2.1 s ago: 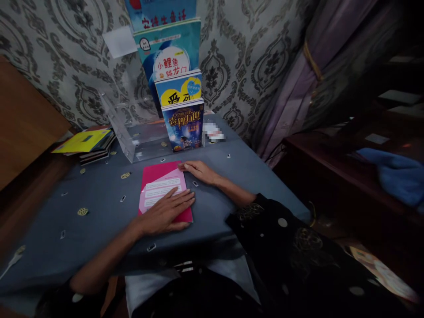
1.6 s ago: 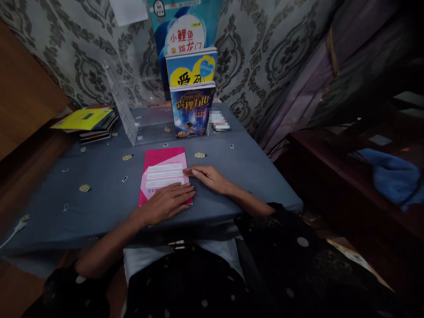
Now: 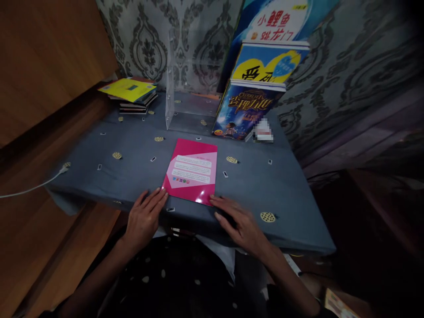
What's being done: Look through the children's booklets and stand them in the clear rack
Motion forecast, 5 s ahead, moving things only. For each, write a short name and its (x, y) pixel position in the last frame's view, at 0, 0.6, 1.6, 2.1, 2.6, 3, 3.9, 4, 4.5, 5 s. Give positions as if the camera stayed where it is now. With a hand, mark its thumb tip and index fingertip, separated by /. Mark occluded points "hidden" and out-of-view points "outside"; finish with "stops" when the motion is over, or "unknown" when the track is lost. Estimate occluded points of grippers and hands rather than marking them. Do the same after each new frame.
pink children's booklet: (192, 170) (192, 163) (193, 169) (194, 199) (193, 201) (193, 202) (196, 146) (197, 144) (194, 155) (197, 167)
left hand: (154, 207)/(172, 192) (154, 204)/(169, 191) (162, 204)/(169, 191) (166, 216)/(172, 192) (174, 175)/(182, 162) (173, 172)/(181, 162) (172, 161)/(176, 162) (173, 161)/(177, 162) (176, 162)/(174, 161) (176, 164)/(171, 168)
right hand: (218, 215)/(207, 201) (167, 207)/(157, 187) (180, 154)/(177, 143) (179, 182)/(171, 168) (217, 210)/(202, 196) (219, 232)/(203, 210) (227, 149)/(220, 149) (227, 143)/(220, 146) (211, 160)/(212, 158) (215, 174)/(217, 172)

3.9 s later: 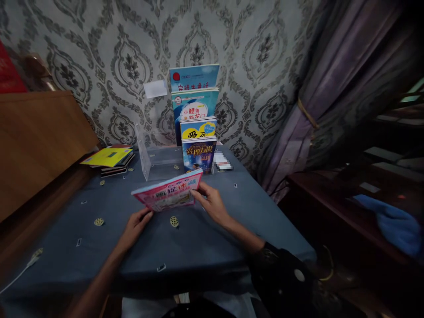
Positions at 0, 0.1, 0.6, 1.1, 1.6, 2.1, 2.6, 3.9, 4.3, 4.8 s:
pink children's booklet: (170, 193) (170, 191) (173, 200) (177, 211) stops
left hand: (153, 212)/(158, 211) (154, 212)/(159, 212) (157, 213)/(156, 211) (158, 214)/(155, 219) (162, 198)/(163, 191) (161, 195)/(164, 189) (164, 197)/(165, 189) (175, 200)/(175, 187) (178, 199)/(180, 187) (185, 197)/(187, 185)
right hand: (191, 191)/(188, 191) (190, 186)/(188, 189) (189, 200)/(189, 198) (194, 213)/(196, 210) (191, 192)/(189, 187) (191, 190)/(190, 185) (192, 191)/(189, 185) (195, 189)/(188, 182) (196, 188)/(189, 180) (197, 187)/(190, 178)

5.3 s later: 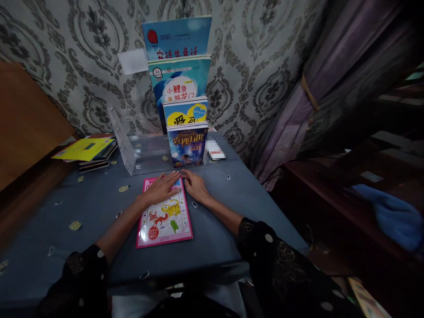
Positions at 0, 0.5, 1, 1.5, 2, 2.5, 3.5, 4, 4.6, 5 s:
left hand: (180, 190)/(182, 175) (179, 187)/(182, 175) (179, 187)/(183, 178) (179, 188)/(184, 183) (180, 198)/(187, 192) (182, 223)/(192, 213) (178, 259)/(185, 234) (150, 262)/(152, 237) stops
right hand: (186, 180)/(180, 170) (186, 179)/(180, 169) (186, 179)/(178, 168) (186, 180)/(177, 172) (186, 180)/(177, 173) (185, 179)/(177, 173) (184, 181)/(177, 174) (182, 182)/(175, 177) (135, 230)/(129, 218) (147, 196)/(144, 186)

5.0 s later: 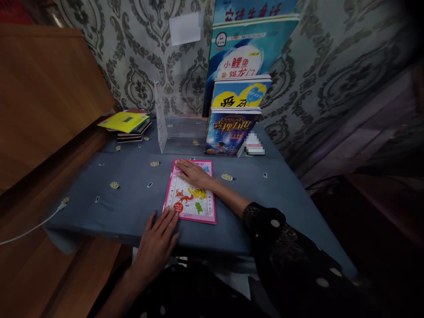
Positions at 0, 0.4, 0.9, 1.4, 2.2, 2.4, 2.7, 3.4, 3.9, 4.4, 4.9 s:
pink children's booklet: (191, 188) (191, 188) (192, 188) (191, 189) (190, 191) (188, 192) (186, 192) (186, 182) (184, 167) (165, 13) (170, 34)
left hand: (175, 230)/(181, 212) (175, 229)/(181, 214) (184, 206)/(187, 192) (187, 178)/(192, 170) (177, 161)/(175, 161) (177, 162)/(176, 161) (173, 159)/(172, 162) (163, 147)/(167, 154) (163, 166)/(168, 160) unknown
right hand: (176, 174)/(173, 165) (194, 174)/(193, 163) (197, 179)/(196, 167) (197, 180)/(195, 169) (192, 180)/(192, 166) (193, 177)/(195, 164) (198, 173)/(201, 161) (207, 162)/(202, 165) (210, 161)/(209, 166) outside/(198, 7) (201, 22)/(194, 21)

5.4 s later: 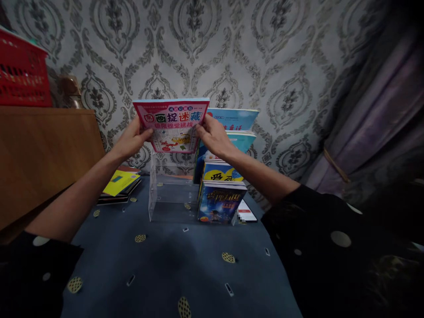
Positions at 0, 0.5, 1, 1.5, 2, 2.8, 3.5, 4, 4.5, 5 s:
pink children's booklet: (173, 128) (173, 134) (176, 137) stops
left hand: (156, 131)/(155, 117) (159, 134)/(160, 127) (164, 135)/(162, 134) (165, 135)/(165, 134) (164, 135)/(164, 135) (162, 133)/(163, 135) (160, 133)/(162, 134) (160, 135)/(162, 136) (158, 136)/(157, 137) (129, 190)/(125, 182)
right hand: (194, 123)/(193, 124) (195, 123)/(192, 106) (172, 238)/(163, 231) (170, 264)/(161, 249) (170, 256)/(163, 250) (171, 257)/(163, 254) stops

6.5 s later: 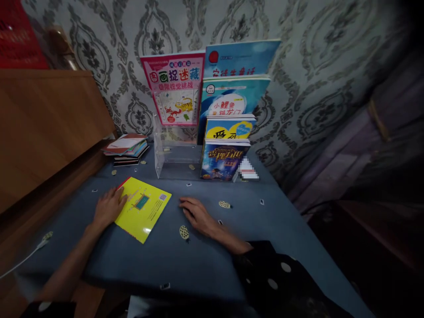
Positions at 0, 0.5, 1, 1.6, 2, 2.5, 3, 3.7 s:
yellow booklet with red spine: (140, 206) (178, 208) (177, 209) (177, 211) (176, 211) (176, 209) (176, 209) (177, 213)
left hand: (125, 195)/(123, 188) (156, 204)/(152, 202) (175, 199)/(173, 189) (202, 202)/(203, 192) (168, 195)/(169, 186) (166, 195)/(167, 186) (191, 207)/(199, 197) (208, 234)/(216, 219)
right hand: (184, 210)/(177, 208) (202, 204)/(197, 199) (202, 205)/(196, 201) (204, 204)/(197, 201) (201, 206)/(195, 200) (200, 195)/(196, 188) (205, 186)/(199, 183) (203, 187)/(200, 185)

